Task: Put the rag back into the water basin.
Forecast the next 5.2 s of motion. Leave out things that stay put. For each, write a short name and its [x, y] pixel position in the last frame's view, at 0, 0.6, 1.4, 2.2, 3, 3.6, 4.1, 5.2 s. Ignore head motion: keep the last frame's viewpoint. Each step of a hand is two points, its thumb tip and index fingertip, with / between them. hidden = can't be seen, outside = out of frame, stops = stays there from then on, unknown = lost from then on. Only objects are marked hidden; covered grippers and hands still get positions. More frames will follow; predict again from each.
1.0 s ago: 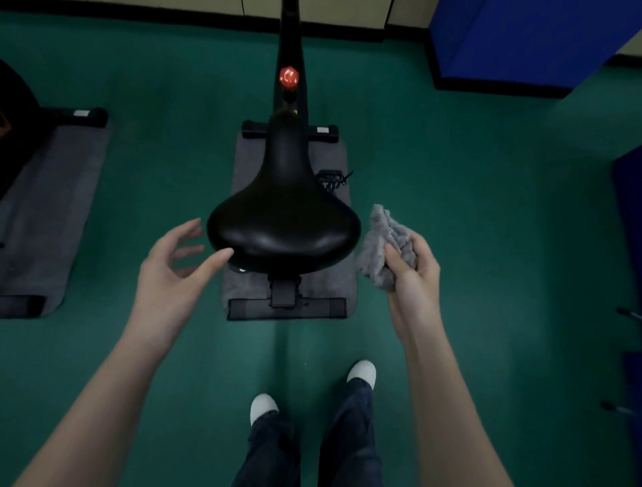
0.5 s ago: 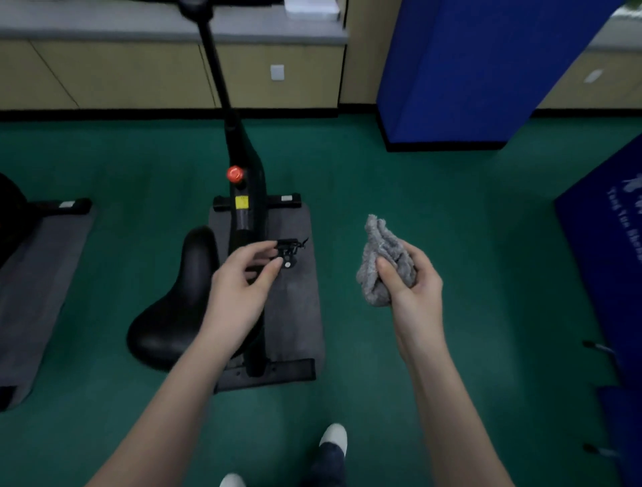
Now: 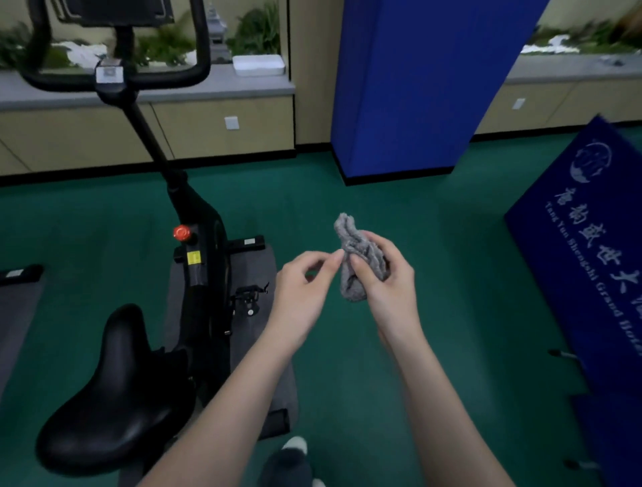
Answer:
gray rag: [358, 257] [347, 148] [369, 77] [329, 33] [311, 9] outside outside outside
left hand: [339, 254]/[346, 260] [333, 145]/[335, 150] [355, 69]/[357, 71] [321, 20]/[321, 21] [305, 4]/[309, 10] outside outside outside
right hand: [349, 257]/[356, 233] [353, 147]/[355, 128] [381, 76]/[382, 77] [339, 32]/[340, 27] [306, 3]/outside outside outside outside

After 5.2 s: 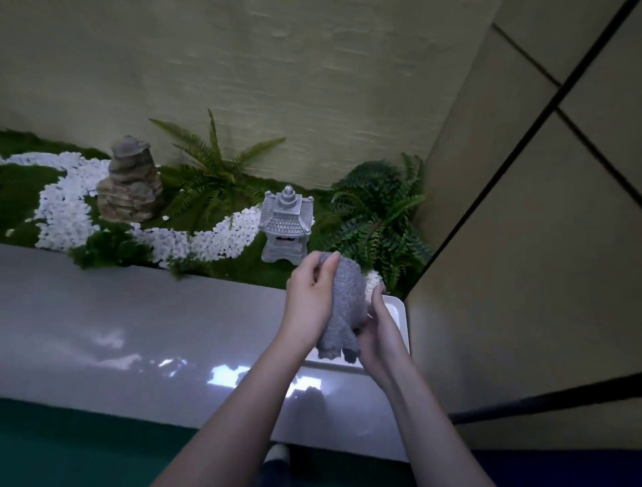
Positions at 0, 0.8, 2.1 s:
gray rag: [344, 306] [354, 302] [347, 328]
left hand: [336, 252]/[332, 276] [339, 274]/[339, 282] [343, 345]/[338, 309]
right hand: [373, 283]/[337, 292] [373, 284]/[372, 296] [349, 341]/[359, 312]

